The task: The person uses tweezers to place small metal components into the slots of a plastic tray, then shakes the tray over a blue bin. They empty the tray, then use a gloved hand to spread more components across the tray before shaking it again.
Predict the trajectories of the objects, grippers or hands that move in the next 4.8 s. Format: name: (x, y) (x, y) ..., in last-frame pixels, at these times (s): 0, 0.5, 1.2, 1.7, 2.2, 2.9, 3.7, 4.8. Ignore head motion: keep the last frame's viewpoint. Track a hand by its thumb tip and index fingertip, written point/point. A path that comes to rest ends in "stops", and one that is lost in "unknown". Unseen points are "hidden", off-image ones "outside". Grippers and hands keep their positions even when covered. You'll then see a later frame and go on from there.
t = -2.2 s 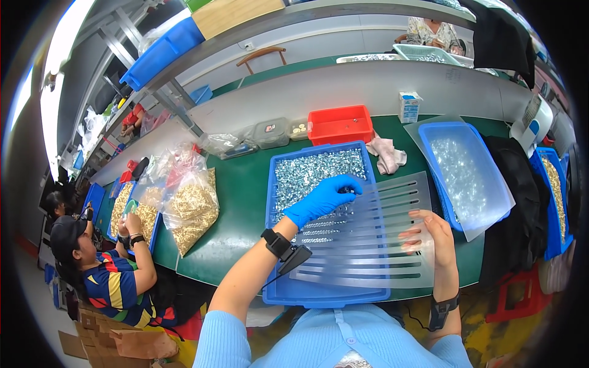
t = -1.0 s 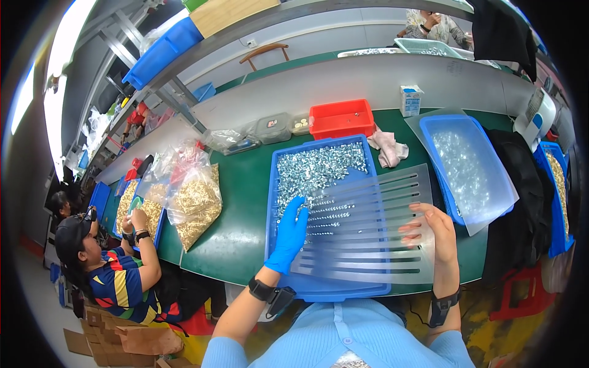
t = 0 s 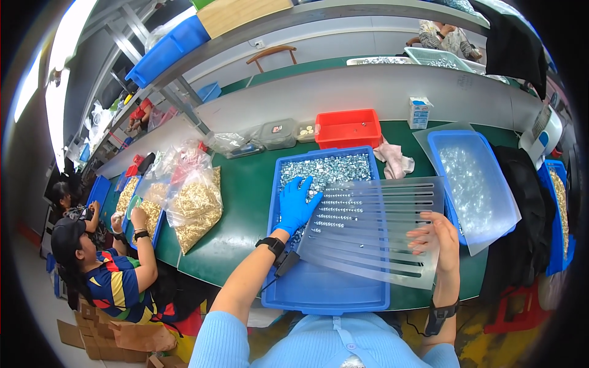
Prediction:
clear slotted plastic tray: (375, 230) (371, 236) (370, 237) (370, 237) (369, 238) (367, 238) (372, 238) (369, 228)
left hand: (319, 196)/(307, 177) (312, 193)/(310, 184) (360, 195)/(364, 189) (376, 200)/(382, 199) (374, 206)/(382, 204) (332, 198)/(335, 188) (310, 215)/(297, 198) (308, 195)/(303, 184)
right hand: (438, 217)/(423, 215) (435, 225)/(419, 221) (432, 228)/(416, 224) (431, 228)/(415, 224) (431, 228)/(415, 224) (430, 227)/(414, 224) (435, 226)/(417, 222) (427, 216)/(411, 213)

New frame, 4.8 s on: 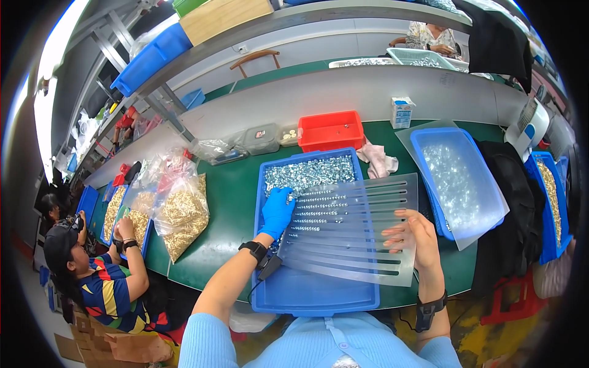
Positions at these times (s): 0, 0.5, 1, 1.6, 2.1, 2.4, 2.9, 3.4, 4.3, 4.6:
clear slotted plastic tray: (353, 229) (350, 230) (353, 231) (352, 230) (353, 230) (353, 230) (353, 231) (354, 231) (354, 231) (380, 241)
left hand: (292, 199)/(287, 188) (353, 212)/(351, 208) (334, 198)/(335, 196) (317, 194)/(329, 195) (354, 211)/(352, 191) (318, 229)/(319, 215) (337, 211)/(336, 198) (319, 197)/(318, 192) (282, 235)/(270, 222) (295, 237)/(270, 221)

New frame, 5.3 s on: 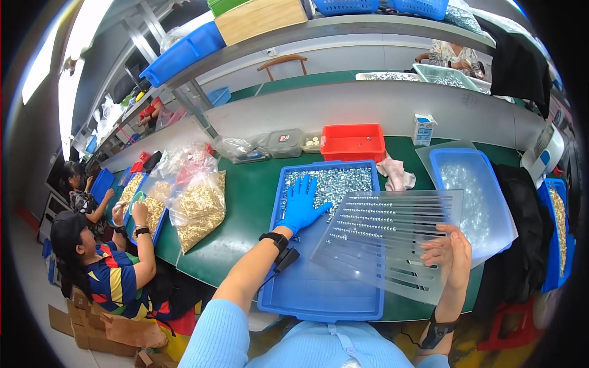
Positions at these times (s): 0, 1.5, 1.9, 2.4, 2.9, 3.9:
clear slotted plastic tray: (388, 241) hidden (366, 247) (366, 246) (366, 245) hidden
left hand: (328, 203)/(312, 176) (365, 240)/(362, 235) (367, 240)/(365, 234) (334, 209)/(345, 219) (356, 222)/(376, 218) (341, 253)/(349, 240)

